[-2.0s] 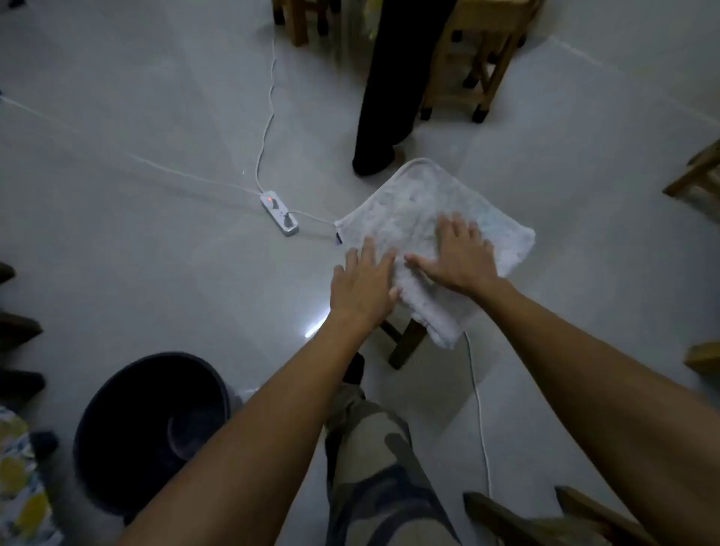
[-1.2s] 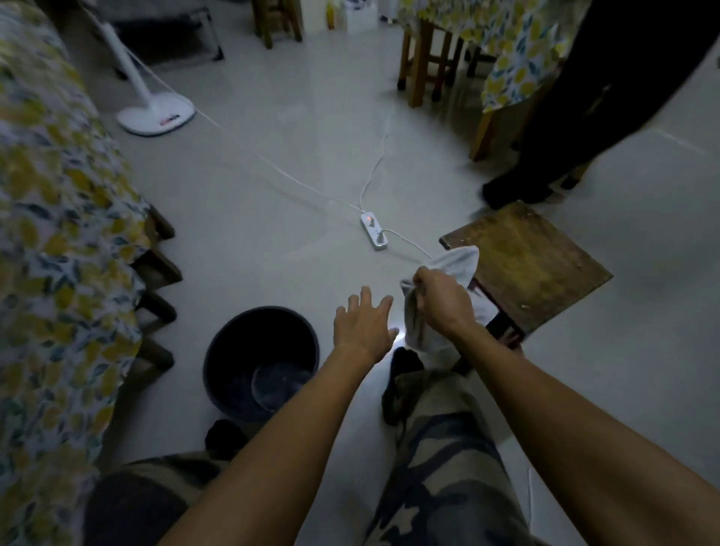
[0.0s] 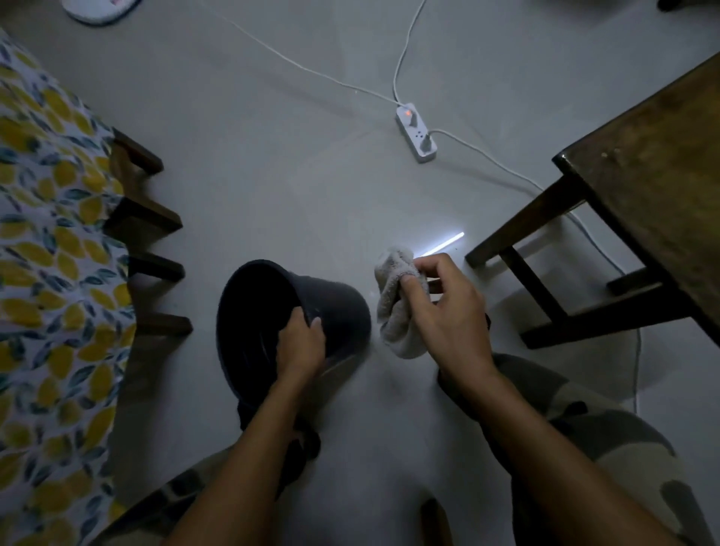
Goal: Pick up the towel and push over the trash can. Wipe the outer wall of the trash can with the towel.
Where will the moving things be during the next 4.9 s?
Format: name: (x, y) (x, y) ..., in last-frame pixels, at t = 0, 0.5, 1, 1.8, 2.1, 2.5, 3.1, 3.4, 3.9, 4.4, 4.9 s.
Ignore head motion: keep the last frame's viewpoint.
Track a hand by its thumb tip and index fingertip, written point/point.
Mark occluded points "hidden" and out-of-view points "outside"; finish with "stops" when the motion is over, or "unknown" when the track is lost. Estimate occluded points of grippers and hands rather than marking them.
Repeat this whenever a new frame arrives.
white towel: (398, 303) (395, 301) (368, 314) (322, 313) (326, 310) (323, 300) (333, 282) (339, 277) (393, 266) (318, 292) (379, 262)
black plastic trash can: (290, 330) (340, 331) (337, 336) (329, 298) (331, 296) (329, 293) (327, 293) (326, 293) (325, 295) stops
left hand: (315, 317)/(311, 317) (300, 329)/(294, 326) (354, 373)/(323, 327) (305, 349)/(290, 268) (302, 329)/(290, 266) (298, 324)/(288, 259) (299, 337)/(285, 257) (298, 335)/(285, 256) (302, 336)/(288, 257) (310, 339)/(289, 260) (319, 346)/(292, 268)
right hand: (408, 273)/(411, 268) (403, 274)/(404, 269) (376, 291)/(379, 284) (317, 328)/(318, 316) (306, 336)/(304, 307) (299, 320)/(299, 292) (310, 280)/(316, 255) (317, 272)/(322, 252) (407, 243)/(411, 243) (293, 302)/(299, 277) (387, 250)/(393, 244)

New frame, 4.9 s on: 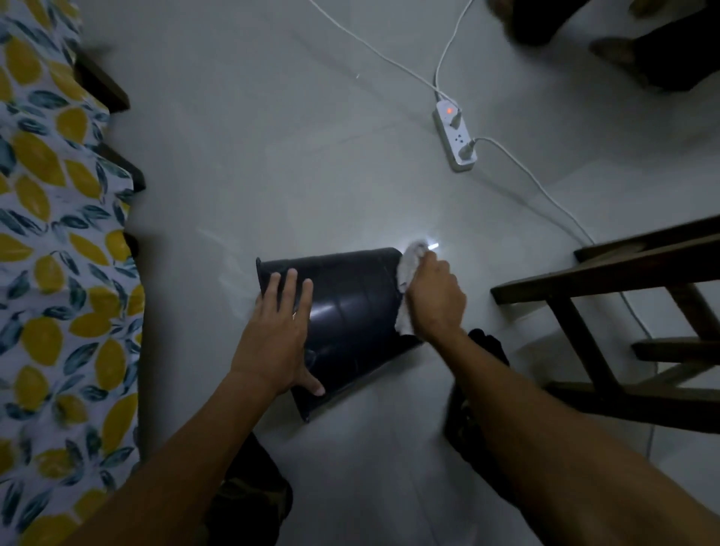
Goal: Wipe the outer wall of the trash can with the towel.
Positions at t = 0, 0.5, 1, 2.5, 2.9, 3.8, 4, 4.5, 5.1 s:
white towel: (412, 286) (446, 286) (322, 347) (301, 348) (411, 345) (440, 327) (340, 333) (437, 338) (437, 319)
black plastic trash can: (340, 322) (341, 319) (343, 356) (338, 369) (341, 375) (352, 365) (365, 376) (355, 375) (358, 371)
left hand: (330, 392)/(306, 279) (328, 402)/(309, 326) (329, 376)/(279, 298) (326, 382)/(278, 333) (340, 430)/(268, 333) (329, 401)/(273, 336) (341, 415)/(291, 318) (349, 444)/(296, 331) (344, 412)/(286, 318)
right hand: (427, 274)/(432, 266) (476, 236)/(472, 249) (319, 355)/(323, 334) (295, 378)/(289, 352) (430, 318)/(435, 312) (455, 305)/(449, 291) (330, 379)/(325, 363) (445, 320)/(446, 302) (458, 304)/(452, 294)

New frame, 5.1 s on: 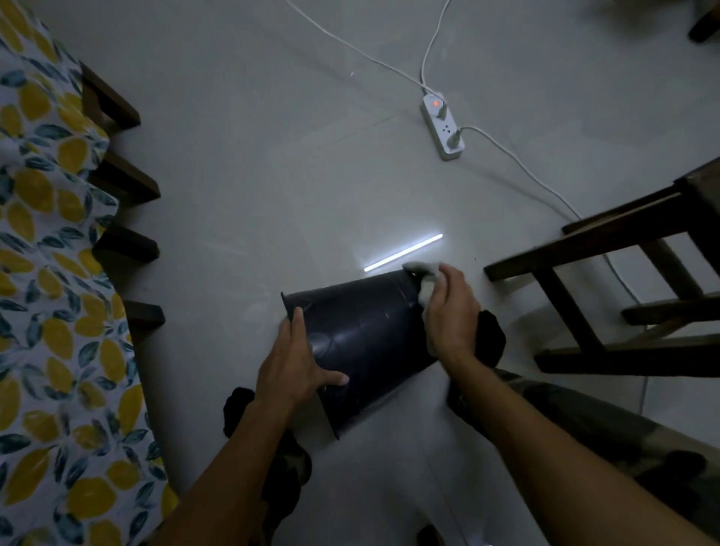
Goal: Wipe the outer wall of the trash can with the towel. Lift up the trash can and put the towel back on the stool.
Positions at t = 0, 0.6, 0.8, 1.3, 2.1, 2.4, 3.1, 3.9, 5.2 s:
white towel: (428, 293) (409, 328) (387, 332) (415, 313) (380, 295) (429, 307) (437, 312) (370, 371) (378, 394)
black plastic trash can: (360, 342) (357, 354) (362, 354) (338, 303) (336, 327) (341, 322) (352, 340) (365, 416) (319, 295)
left hand: (350, 377)/(294, 300) (360, 407)/(302, 329) (363, 412)/(308, 330) (333, 372)/(300, 333) (345, 388)/(288, 305) (351, 368)/(291, 305) (321, 337)/(257, 307) (351, 403)/(281, 349) (345, 378)/(354, 365)
right hand: (444, 278)/(440, 270) (376, 375)/(366, 342) (395, 364)/(384, 338) (425, 292)/(437, 277) (386, 273)/(387, 257) (455, 268)/(456, 267) (474, 271)/(469, 268) (361, 337)/(360, 337) (372, 421)/(376, 407)

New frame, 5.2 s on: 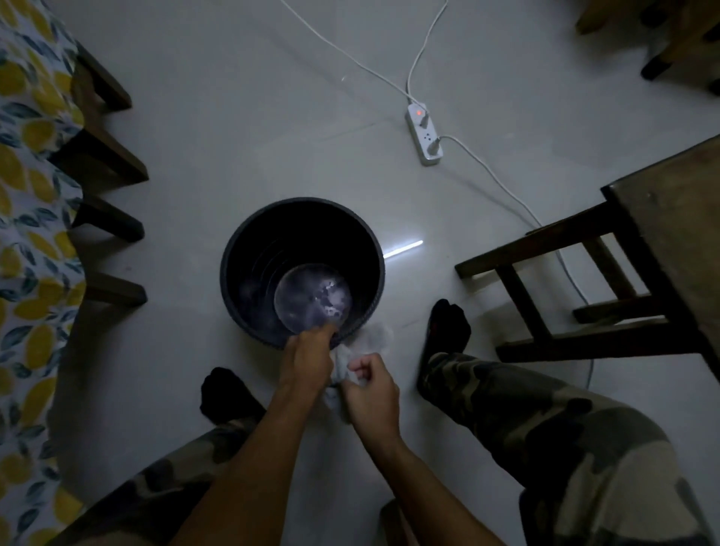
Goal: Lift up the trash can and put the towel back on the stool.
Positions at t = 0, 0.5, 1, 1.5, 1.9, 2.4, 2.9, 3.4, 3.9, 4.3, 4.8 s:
white towel: (352, 364) (347, 367) (371, 452) hidden hidden hidden hidden hidden hidden outside outside
black plastic trash can: (303, 276) (309, 300) stops
left hand: (323, 352)/(332, 340) (344, 359)/(347, 357) (337, 364)/(332, 295) unknown
right hand: (345, 388)/(350, 375) (339, 373)/(343, 363) (387, 409)/(302, 335) unknown

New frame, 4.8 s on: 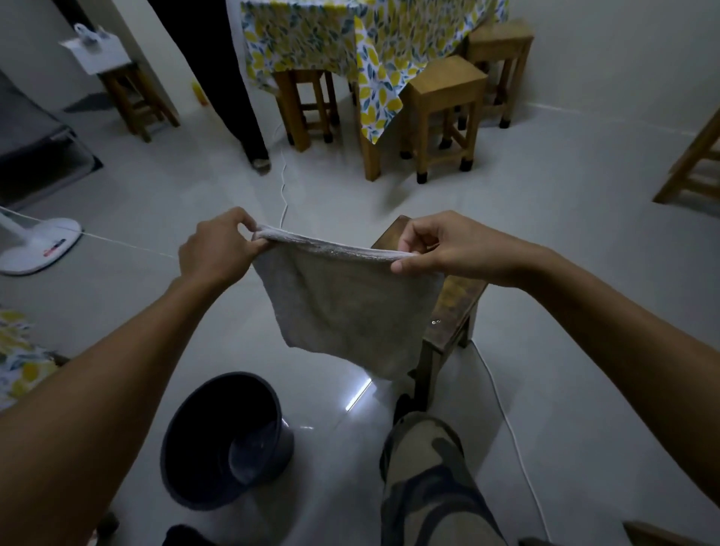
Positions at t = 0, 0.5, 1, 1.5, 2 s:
white towel: (349, 302) (413, 281) (426, 277) (416, 276) (413, 268)
left hand: (276, 232)/(258, 229) (362, 224)/(357, 229) (392, 207)/(389, 209) (415, 255)/(409, 235) (405, 281)/(395, 266)
right hand: (394, 265)/(401, 263) (459, 252)/(466, 254) (481, 231)/(486, 230) (422, 254)/(432, 238) (410, 278)/(419, 262)

